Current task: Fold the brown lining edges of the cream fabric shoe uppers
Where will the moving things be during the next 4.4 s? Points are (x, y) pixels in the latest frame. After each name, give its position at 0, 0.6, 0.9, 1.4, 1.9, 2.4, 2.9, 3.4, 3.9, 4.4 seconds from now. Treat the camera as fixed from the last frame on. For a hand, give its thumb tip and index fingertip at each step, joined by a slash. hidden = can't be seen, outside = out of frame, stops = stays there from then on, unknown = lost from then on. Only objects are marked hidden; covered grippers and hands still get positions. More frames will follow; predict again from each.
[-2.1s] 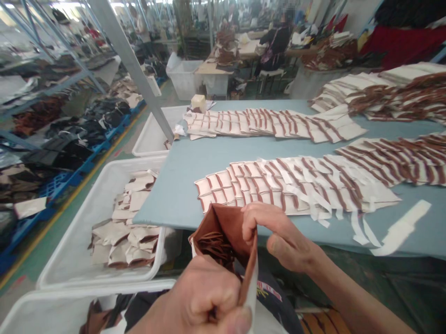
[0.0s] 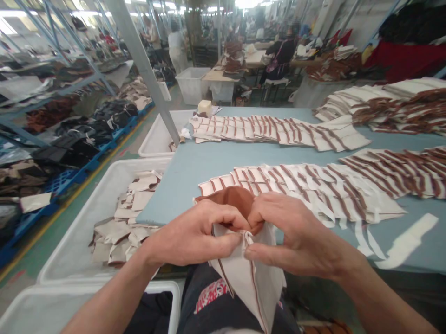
cream fabric shoe upper with brown lining: (247, 258) (254, 269) (257, 269) (253, 270) (248, 268) (249, 270) (254, 270) (245, 268) (246, 263) (243, 260)
left hand: (233, 237)/(245, 244) (251, 239)/(245, 242) (248, 232)/(245, 240) (241, 238)/(241, 244) (239, 231)/(239, 240) (229, 229)/(230, 240) (222, 230)/(219, 237) (217, 227)/(226, 232) (221, 225)/(218, 235) (213, 234)/(227, 230)
right hand: (242, 246)/(257, 238) (243, 232)/(262, 236) (244, 232)/(256, 233) (240, 228)/(245, 234) (249, 222)/(249, 235) (248, 221)/(249, 230) (236, 229)/(238, 231) (236, 228)/(235, 233) (240, 228)/(237, 228) (228, 226)/(232, 237)

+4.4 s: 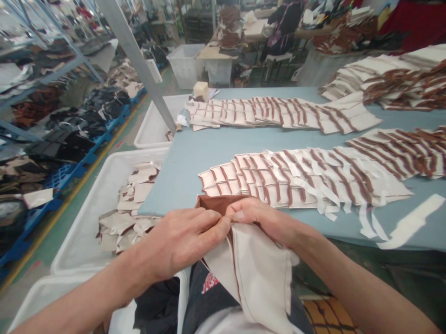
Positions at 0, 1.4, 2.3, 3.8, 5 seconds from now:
cream fabric shoe upper with brown lining: (249, 257) (249, 267) (237, 258) (244, 260) (231, 242)
left hand: (215, 229)/(230, 224) (235, 231)/(222, 245) (224, 207)/(228, 235) (230, 224)/(235, 230) (217, 219)/(219, 229)
right hand: (232, 220)/(236, 231) (257, 233)/(253, 247) (259, 202)/(267, 218) (253, 201)/(254, 213) (229, 212)/(232, 217)

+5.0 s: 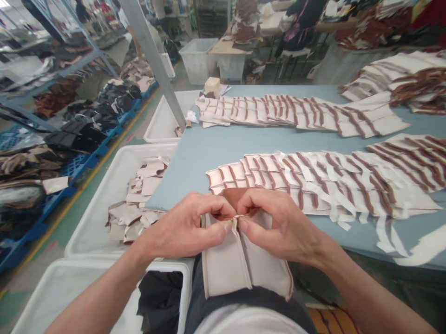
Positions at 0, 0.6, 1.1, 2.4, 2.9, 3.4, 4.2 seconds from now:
cream fabric shoe upper with brown lining: (244, 249) (244, 246) (246, 245) (247, 252) (255, 251) (259, 258) (274, 261)
left hand: (230, 223)/(232, 233) (235, 218)/(232, 230) (232, 223)/(234, 232) (234, 221)/(235, 225) (237, 229)/(251, 230) (251, 231)/(256, 236) (259, 216)/(261, 225)
right hand: (243, 217)/(246, 222) (241, 218)/(253, 219) (245, 221)/(251, 226) (250, 214)/(255, 227) (256, 222)/(256, 238) (264, 227)/(268, 240) (280, 232)/(297, 248)

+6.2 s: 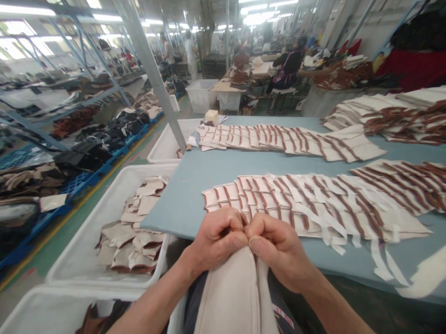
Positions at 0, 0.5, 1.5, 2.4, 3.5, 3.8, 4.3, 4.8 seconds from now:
cream fabric shoe upper with brown lining: (236, 283) (239, 266) (237, 271) (242, 260) (235, 243) (238, 242) (236, 239) (236, 250)
left hand: (245, 239)/(233, 244) (230, 223)/(231, 238) (252, 234)/(232, 244) (247, 228)/(240, 242) (229, 219)/(227, 234) (228, 220)/(227, 231) (231, 230)/(228, 242) (239, 236)/(235, 254)
right hand: (251, 240)/(258, 253) (262, 218)/(270, 232) (249, 214)/(252, 226) (246, 228)/(254, 226) (237, 219)/(236, 222) (237, 213)/(236, 220) (242, 223)/(243, 233) (253, 224)/(255, 238)

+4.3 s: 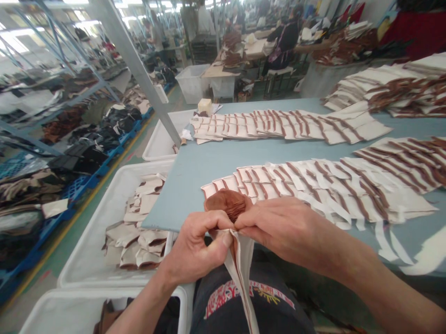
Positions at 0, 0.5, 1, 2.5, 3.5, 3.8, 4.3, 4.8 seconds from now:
cream fabric shoe upper with brown lining: (236, 246) (235, 258) (233, 266) (236, 302) (224, 303) (223, 300) (227, 295) (233, 289)
left hand: (229, 235)/(227, 249) (238, 244)/(234, 263) (229, 241)/(228, 254) (223, 265)/(228, 262) (208, 267)/(218, 269) (216, 252)/(202, 282) (227, 258)/(220, 266) (225, 261)/(223, 277)
right hand: (240, 228)/(243, 237) (253, 228)/(256, 242) (251, 230)/(247, 242) (241, 260)/(241, 265) (237, 268)/(239, 278) (237, 259)/(236, 271) (242, 255)/(238, 266) (235, 260)/(250, 271)

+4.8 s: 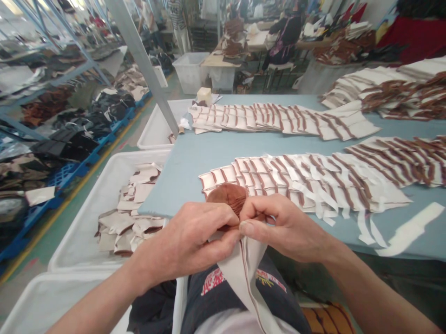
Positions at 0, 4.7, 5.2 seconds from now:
right hand: (241, 226)/(254, 236) (274, 149)/(277, 149) (265, 150)/(267, 149)

